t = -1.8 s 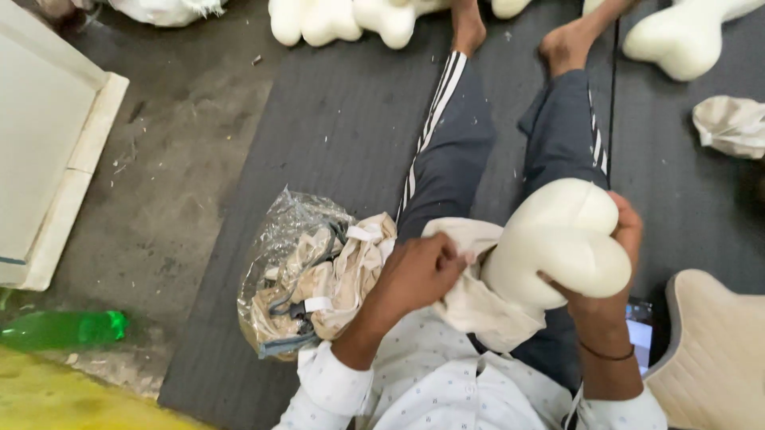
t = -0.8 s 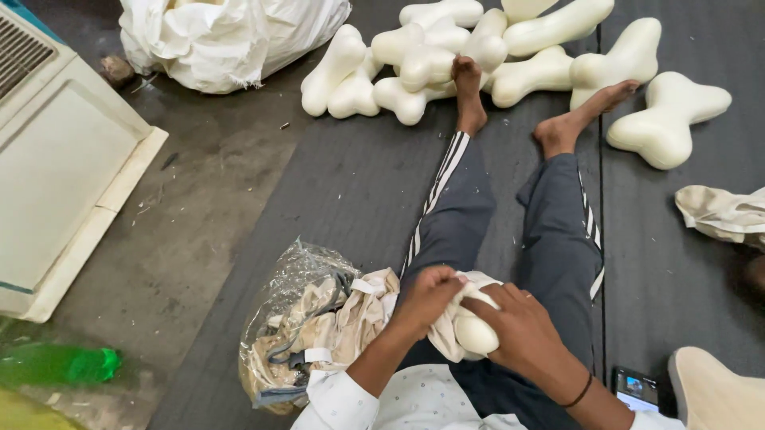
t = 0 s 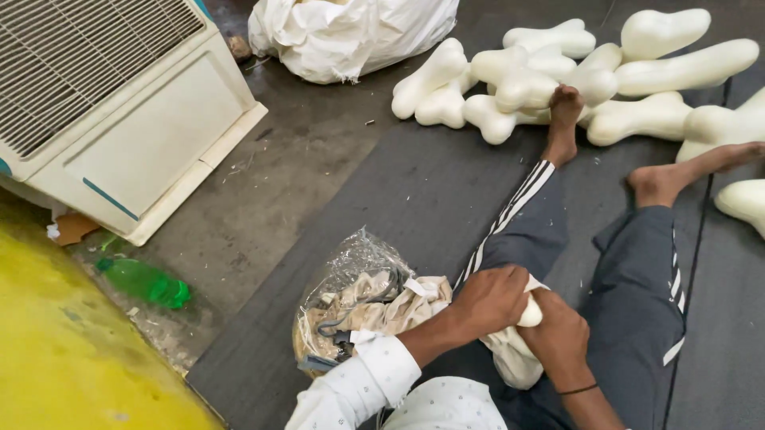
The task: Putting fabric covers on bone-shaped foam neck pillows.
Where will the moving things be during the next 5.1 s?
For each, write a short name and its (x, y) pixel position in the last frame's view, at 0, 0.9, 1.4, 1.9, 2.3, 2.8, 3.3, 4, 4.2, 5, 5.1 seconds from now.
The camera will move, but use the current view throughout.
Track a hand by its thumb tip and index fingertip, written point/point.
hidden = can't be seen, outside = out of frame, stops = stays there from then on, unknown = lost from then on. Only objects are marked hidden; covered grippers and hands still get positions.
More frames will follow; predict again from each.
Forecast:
white bone-shaped foam pillow: (530, 312) (513, 330) hidden hidden hidden hidden hidden (518, 376) (512, 379) (477, 352) (473, 354)
beige zippered fabric pillow cover: (514, 349) (501, 344) (523, 360) (504, 376) (491, 386) (499, 371) (482, 393) (483, 376) (475, 376) (473, 391) (472, 395)
left hand: (524, 296)/(519, 287) (518, 313)/(519, 297) (522, 326)/(537, 313) (509, 321)/(511, 307) (472, 347)/(477, 339) (453, 319)/(459, 298) (419, 273)/(431, 294) (460, 315)/(466, 316) (457, 296)/(471, 308) (452, 308)/(458, 315) (449, 301)/(463, 306)
right hand: (517, 313)/(531, 294) (504, 337)/(507, 302) (528, 340)/(521, 311) (504, 369)/(491, 344) (475, 374)/(462, 347) (499, 371)/(487, 350) (489, 408)/(476, 364) (506, 409)/(494, 366) (504, 404)/(487, 358) (483, 375)/(458, 339) (483, 377)/(457, 339)

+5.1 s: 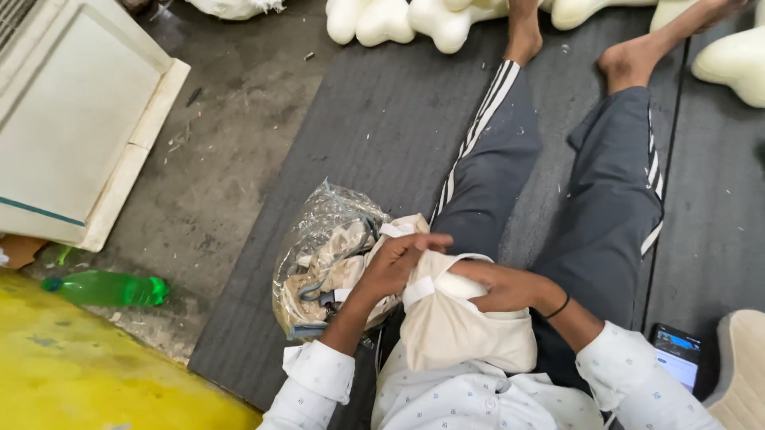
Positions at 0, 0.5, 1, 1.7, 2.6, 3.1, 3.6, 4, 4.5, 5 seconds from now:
white bone-shaped foam pillow: (460, 285) (459, 291) (463, 273) (479, 254) hidden hidden (510, 259) (524, 242) hidden hidden
beige zippered fabric pillow cover: (464, 325) (465, 316) (475, 321) (468, 292) (496, 297) (485, 290) (487, 295) (495, 256) (595, 240) (505, 259)
left hand: (427, 240)/(443, 241) (449, 265)/(448, 246) (450, 276)/(450, 272) (391, 243)/(403, 234) (488, 290)/(481, 253) (467, 269)/(470, 259) (450, 276)/(453, 277) (441, 231)/(456, 221) (525, 232)/(547, 219) (506, 318)/(509, 302)
right hand: (474, 304)/(444, 272) (465, 307)/(450, 269) (448, 288)/(461, 288) (490, 291)/(489, 277) (509, 275)/(493, 253) (498, 268)/(481, 237) (488, 263)/(499, 255) (484, 268)/(492, 259) (543, 298)/(569, 288) (546, 329)/(554, 308)

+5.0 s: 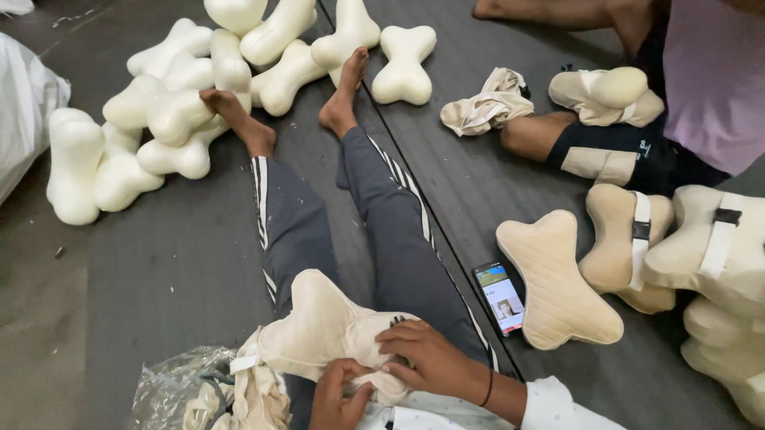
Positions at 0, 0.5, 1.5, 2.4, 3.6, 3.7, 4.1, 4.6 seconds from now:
white bone-shaped foam pillow: hidden hidden hidden hidden (369, 377) (365, 383) (368, 393) (345, 403)
beige zippered fabric pillow cover: (329, 337) (333, 333) (349, 359) (371, 330) (380, 415) (383, 421) (389, 409) (363, 387)
left hand: (369, 381)/(361, 366) (373, 389)/(367, 358) (324, 311)/(322, 313) (360, 340)/(351, 333) outside/(370, 407) outside/(372, 429) outside/(378, 425) (304, 394)/(300, 398)
right hand: (390, 370)/(384, 349) (379, 351)/(382, 334) (369, 344)/(376, 325) (467, 351)/(476, 353) outside/(383, 407) (393, 428)/(387, 416) (381, 397)/(398, 390) (364, 401)/(339, 394)

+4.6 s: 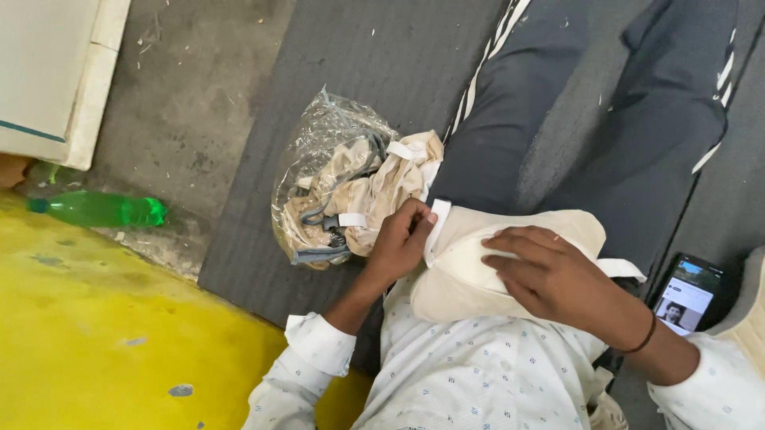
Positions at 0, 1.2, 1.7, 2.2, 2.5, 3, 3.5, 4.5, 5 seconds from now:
white bone-shaped foam pillow: (476, 263) (480, 192) hidden hidden hidden hidden hidden hidden (485, 225)
beige zippered fabric pillow cover: (502, 265) (517, 207) (536, 208) (538, 201) (553, 207) (579, 231) (545, 241) (542, 233) (489, 209)
left hand: (439, 222)/(431, 220) (494, 197)/(482, 143) (509, 174)/(515, 151) (506, 178)/(516, 161) (520, 190)/(528, 157) (576, 197)/(580, 152) (535, 180)/(542, 155) (529, 175)/(533, 168) (488, 153)/(496, 140)
right hand: (503, 282)/(487, 258) (511, 187)/(521, 190) (503, 210)/(523, 203) (529, 207)/(546, 214) (526, 218)/(542, 221) (535, 236)/(556, 242) (567, 204)/(586, 185) (581, 221)/(578, 208) (522, 235)/(526, 208)

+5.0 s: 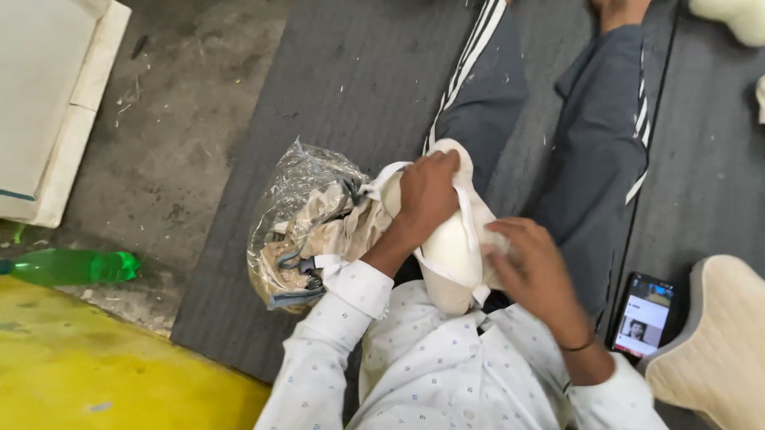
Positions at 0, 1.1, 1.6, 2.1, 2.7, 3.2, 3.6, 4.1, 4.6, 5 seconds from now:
white bone-shaped foam pillow: (452, 245) (450, 198) (453, 272) (433, 249) (452, 234) (449, 264) (453, 267) (456, 268) (452, 261) (444, 283)
beige zippered fabric pillow cover: (454, 229) (454, 216) (445, 252) (449, 247) (457, 222) (457, 239) (454, 240) (459, 240) (451, 234) (452, 236)
left hand: (449, 178)/(455, 166) (391, 188)/(385, 172) (454, 137)/(427, 105) (409, 212)/(400, 228) (454, 182)/(440, 187) (467, 215)/(453, 226) (472, 225)/(456, 228) (475, 230)/(458, 232) (444, 241)/(425, 252) (445, 255)/(433, 254)
right hand: (485, 252)/(487, 226) (447, 222)/(454, 213) (434, 211)/(442, 211) (456, 212)/(475, 217) (465, 194)/(474, 194) (462, 239)/(464, 237) (491, 212)/(487, 194) (487, 222)/(482, 215) (473, 249)/(480, 248) (453, 262)/(457, 256)

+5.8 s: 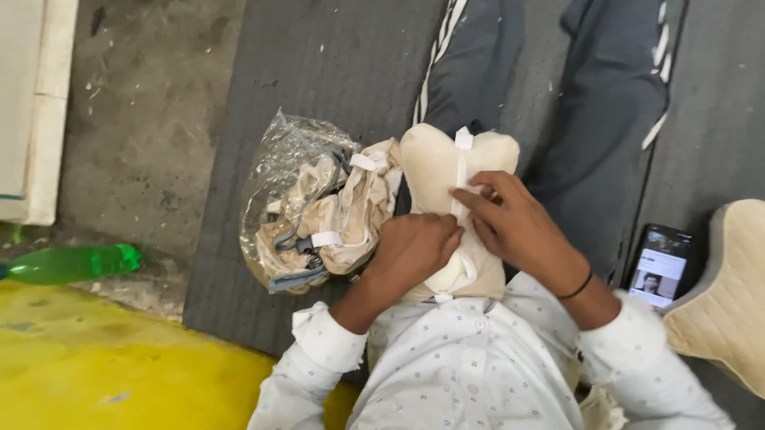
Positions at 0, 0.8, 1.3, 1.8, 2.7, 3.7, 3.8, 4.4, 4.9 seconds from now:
white bone-shaped foam pillow: (447, 275) (452, 238) (458, 217) (458, 215) hidden hidden hidden hidden hidden
beige zippered fabric pillow cover: (455, 209) (454, 187) (463, 170) (469, 173) (468, 174) (500, 179) (491, 182) (493, 181) (497, 178)
left hand: (458, 232)/(446, 235) (450, 223)/(435, 213) (441, 224)/(425, 225) (448, 244)/(439, 239) (466, 228)/(459, 228) (467, 238)/(465, 232) (470, 235)/(468, 231) (473, 237)/(497, 217) (471, 235)/(481, 220)
right hand: (474, 219)/(459, 194) (465, 215)/(474, 217) (470, 226)/(480, 223) (453, 246)/(455, 234) (486, 199)/(488, 185) (494, 232)/(491, 223) (497, 214)/(496, 210) (521, 196)/(516, 197) (495, 220)/(496, 215)

